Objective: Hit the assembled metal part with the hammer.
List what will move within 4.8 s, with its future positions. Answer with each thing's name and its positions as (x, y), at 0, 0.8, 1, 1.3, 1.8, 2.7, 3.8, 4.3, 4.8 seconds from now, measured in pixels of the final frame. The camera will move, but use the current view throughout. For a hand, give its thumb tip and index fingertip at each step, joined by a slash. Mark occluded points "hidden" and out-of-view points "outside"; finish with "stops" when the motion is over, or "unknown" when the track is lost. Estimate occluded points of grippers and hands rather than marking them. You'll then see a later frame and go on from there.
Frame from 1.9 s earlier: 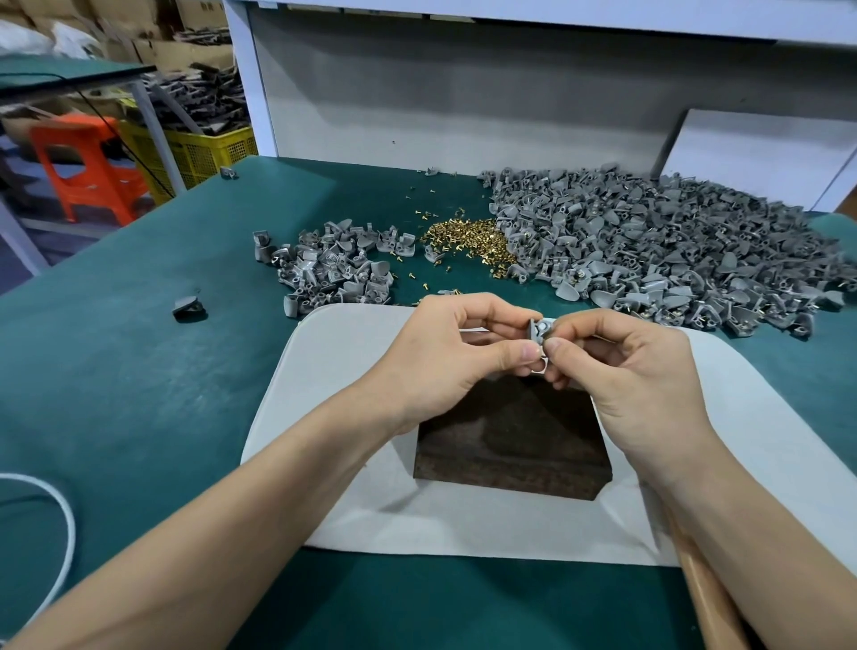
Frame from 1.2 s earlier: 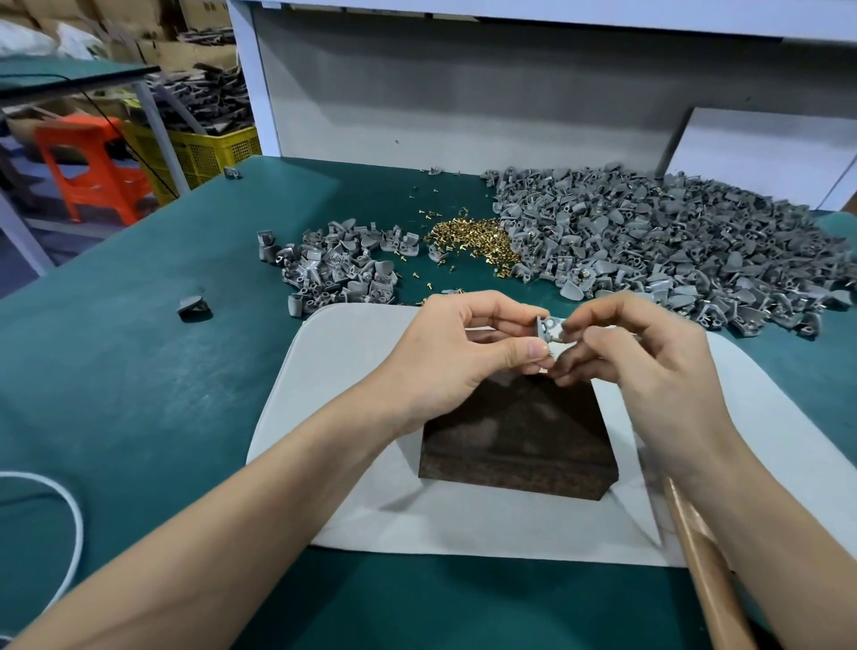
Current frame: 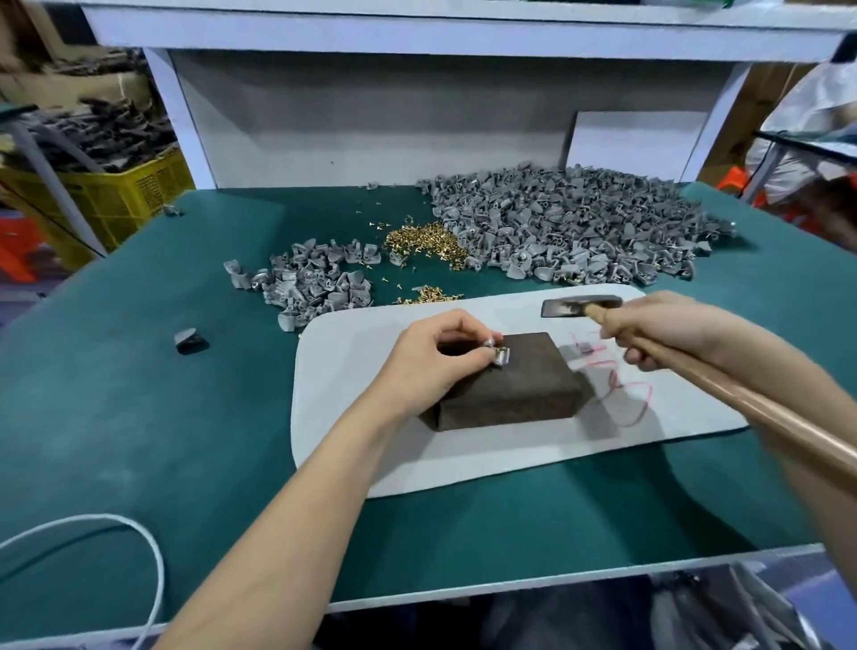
hammer with wooden handle: (710, 379) (672, 402) (653, 369) (665, 388) (672, 417) (659, 435) (665, 412) (647, 417) (645, 419)
grey metal clip part: (498, 354) (502, 356) (503, 356) (501, 356) (501, 357) (494, 354) (496, 355) (498, 349) (507, 329)
small golden rivet: (493, 344) (498, 351) (500, 353) (498, 352) (500, 352) (490, 350) (490, 349) (497, 348) (504, 331)
left hand: (494, 353)/(492, 348) (485, 357)/(488, 355) (487, 357)/(490, 354) (485, 358)/(489, 354) (485, 357)/(486, 354) (480, 357)/(484, 357) (486, 357)/(489, 359) (488, 349)/(494, 356) (483, 335)/(497, 327)
right hand: (597, 334)/(607, 334) (527, 293)/(548, 331) (549, 279)/(546, 314) (539, 292)/(565, 327) (540, 291)/(558, 323) (524, 304)/(535, 337) (530, 290)/(536, 328) (553, 307)/(559, 341) (560, 326)/(586, 333)

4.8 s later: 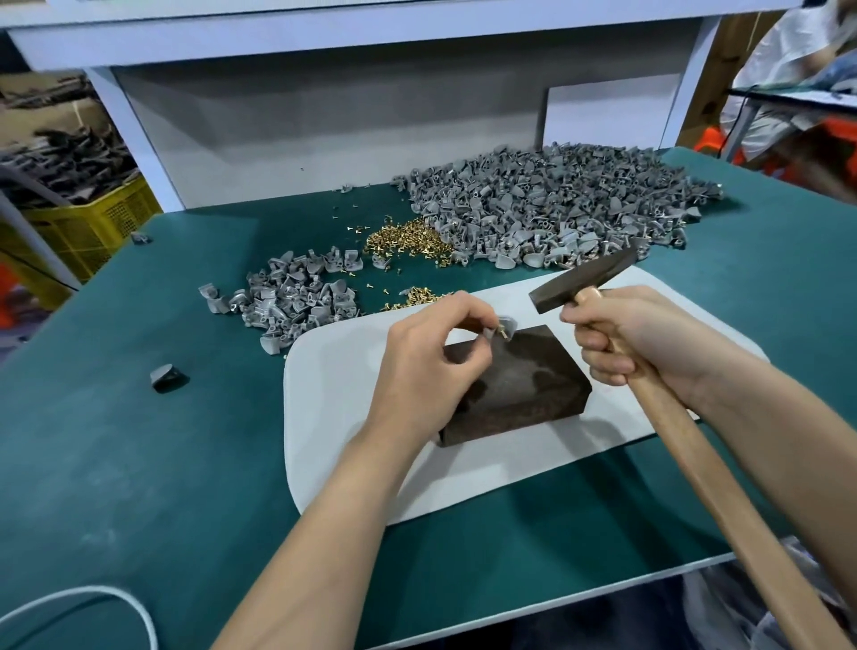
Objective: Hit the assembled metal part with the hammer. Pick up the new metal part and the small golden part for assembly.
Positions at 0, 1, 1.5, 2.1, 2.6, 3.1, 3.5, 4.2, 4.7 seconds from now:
hammer with wooden handle: (663, 409) (664, 403) (656, 442) (646, 441) (653, 391) (582, 274) stops
grey metal clip part: (503, 327) (489, 352) hidden hidden (481, 346) (413, 307) (431, 323) (434, 328) (464, 326)
left hand: (479, 336)/(492, 326) (476, 332)/(480, 345) (483, 337)/(477, 343) (482, 337)/(479, 345) (467, 327)/(474, 339) (396, 296)/(409, 302) (416, 308)/(426, 315) (422, 312)/(431, 318) (454, 313)/(466, 321)
right hand: (559, 317)/(587, 322) (562, 303)/(583, 329) (513, 320)/(549, 338) (508, 320)/(533, 337) (538, 278)/(564, 305) (515, 268)/(543, 278) (458, 343)/(462, 346) (432, 338)/(436, 324) (484, 314)/(480, 301)

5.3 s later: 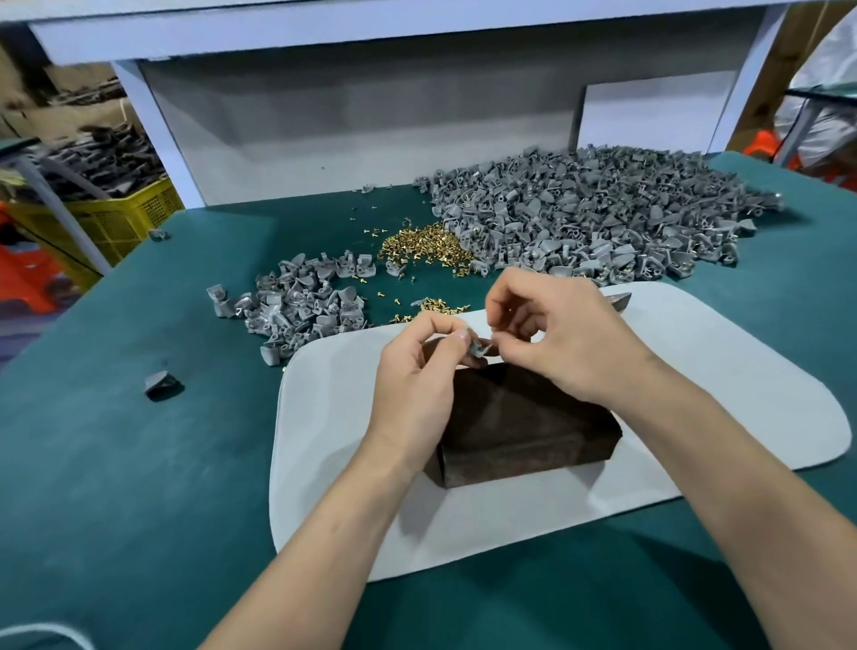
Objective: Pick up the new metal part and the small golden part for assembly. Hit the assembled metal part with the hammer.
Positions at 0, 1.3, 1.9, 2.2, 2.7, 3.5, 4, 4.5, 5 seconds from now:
grey metal clip part: (478, 347) (471, 340) (471, 315) stops
small golden rivet: (490, 343) hidden (480, 312) (480, 314) (479, 316) (484, 317) (487, 317) (485, 319) (489, 339)
left hand: (464, 333)/(477, 343) (457, 324)/(471, 329) (480, 332)/(473, 299) (479, 331)/(472, 298) (481, 336)/(472, 305) stops
right hand: (496, 338)/(490, 328) (489, 321)/(493, 315) (481, 315)/(483, 314) (481, 315)/(480, 314) (479, 316)/(482, 317) (478, 328)/(483, 327) (486, 314)/(485, 322) (486, 316)/(485, 320) (482, 322)/(486, 323)

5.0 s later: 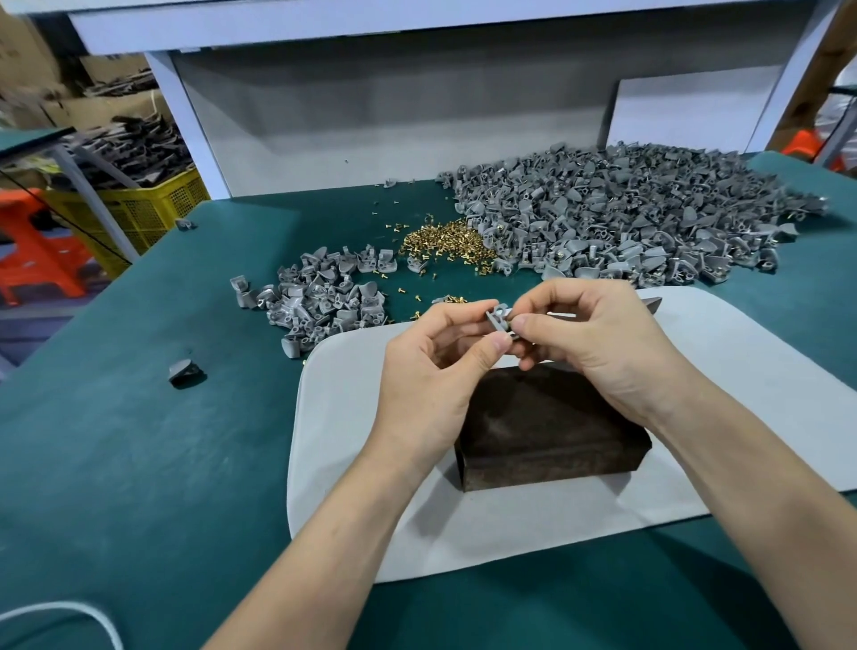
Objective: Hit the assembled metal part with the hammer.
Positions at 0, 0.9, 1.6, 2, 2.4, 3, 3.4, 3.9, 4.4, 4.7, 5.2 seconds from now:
hammer with wooden handle: (652, 306) (825, 400) (757, 481) (646, 436) (641, 445) (676, 486) (642, 439) (641, 437) (731, 459) (762, 456) (768, 481)
grey metal clip part: (501, 319) (524, 382) (526, 382) (512, 377) (516, 376) (520, 380) (521, 381) (521, 383) (534, 389) stops
small golden rivet: (515, 340) (522, 375) (521, 376) hidden hidden hidden hidden hidden (528, 385) stops
left hand: (508, 340)/(503, 308) (515, 379)/(515, 380) (511, 384)/(510, 380) (517, 384)/(518, 384) (520, 387)/(519, 386) (518, 389)/(519, 386) (517, 390)/(520, 385) (517, 392)/(519, 388) (521, 391)/(518, 388) (518, 390)/(509, 390) (518, 389)/(510, 393)
right hand: (508, 323)/(513, 324) (659, 316)/(664, 316) (560, 344)/(586, 360) (515, 379)/(541, 388) (532, 377)/(536, 371) (544, 377)/(553, 380) (546, 377)/(559, 371) (544, 375)/(563, 389) (557, 339)/(596, 384) (567, 317)/(611, 358) (559, 312)/(591, 357)

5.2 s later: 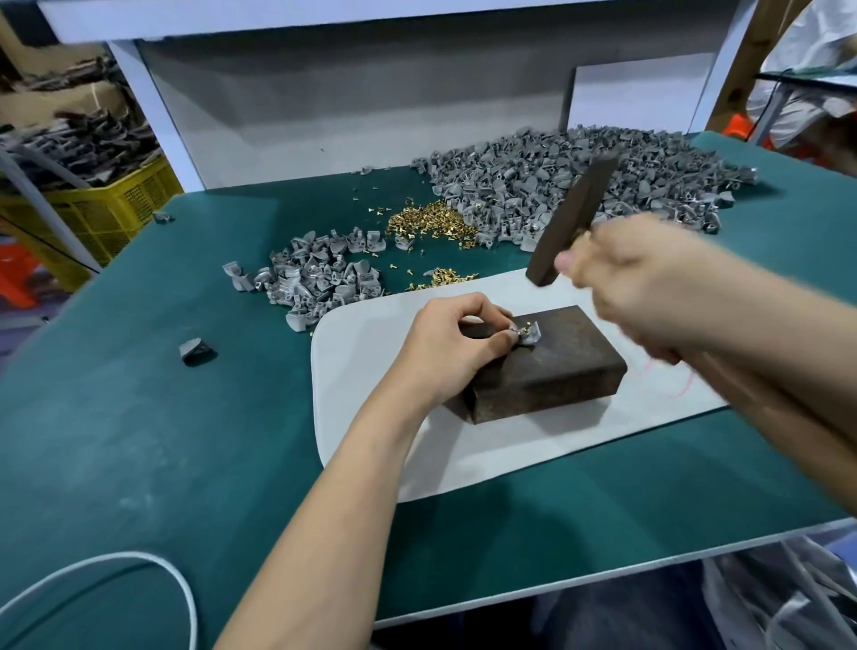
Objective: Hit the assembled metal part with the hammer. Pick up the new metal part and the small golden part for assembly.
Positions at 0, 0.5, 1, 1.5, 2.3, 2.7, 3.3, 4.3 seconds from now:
hammer with wooden handle: (716, 373) (717, 379) (688, 334) (657, 333) (675, 334) (665, 332) (646, 352) (640, 355)
grey metal clip part: (528, 334) (527, 333) (527, 326) (500, 289) hidden hidden hidden hidden
left hand: (513, 336)/(508, 337) (513, 336)/(508, 336) (518, 329)/(521, 343) (491, 291)/(497, 302) (453, 247)/(461, 251) (411, 229)/(427, 215) (362, 248)/(372, 253) (364, 267)/(376, 270)
right hand: (547, 261)/(575, 295) (542, 265)/(576, 302) (596, 232)/(603, 249) (560, 265)/(549, 283) (571, 260)/(548, 279) (559, 264)/(549, 283) (571, 258)/(591, 285) (569, 264)/(585, 284)

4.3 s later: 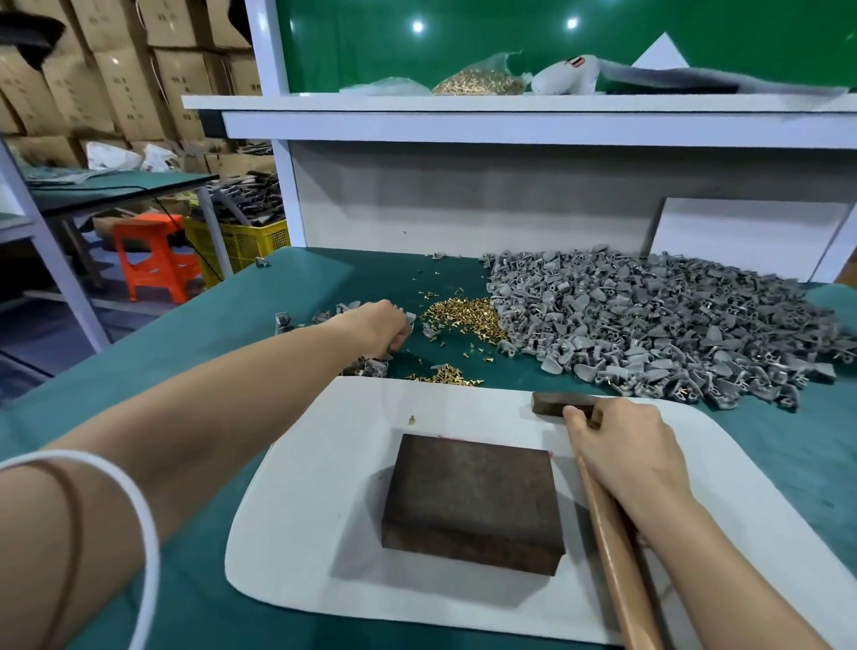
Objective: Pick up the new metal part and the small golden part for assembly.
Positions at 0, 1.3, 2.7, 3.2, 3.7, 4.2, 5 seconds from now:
hammer with wooden handle: (611, 536) (564, 553) stops
grey metal clip part: (408, 319) (478, 451) (490, 448) (497, 437) stops
left hand: (379, 345)/(392, 350) (477, 394)/(481, 358) (488, 435)/(486, 430) (491, 448)/(492, 419) (496, 454)/(488, 425) (493, 458)/(480, 431) (495, 461)/(482, 435)
right hand: (573, 399)/(592, 425) (491, 454)/(488, 442) (490, 456)/(490, 453) (498, 445)/(498, 440) stops

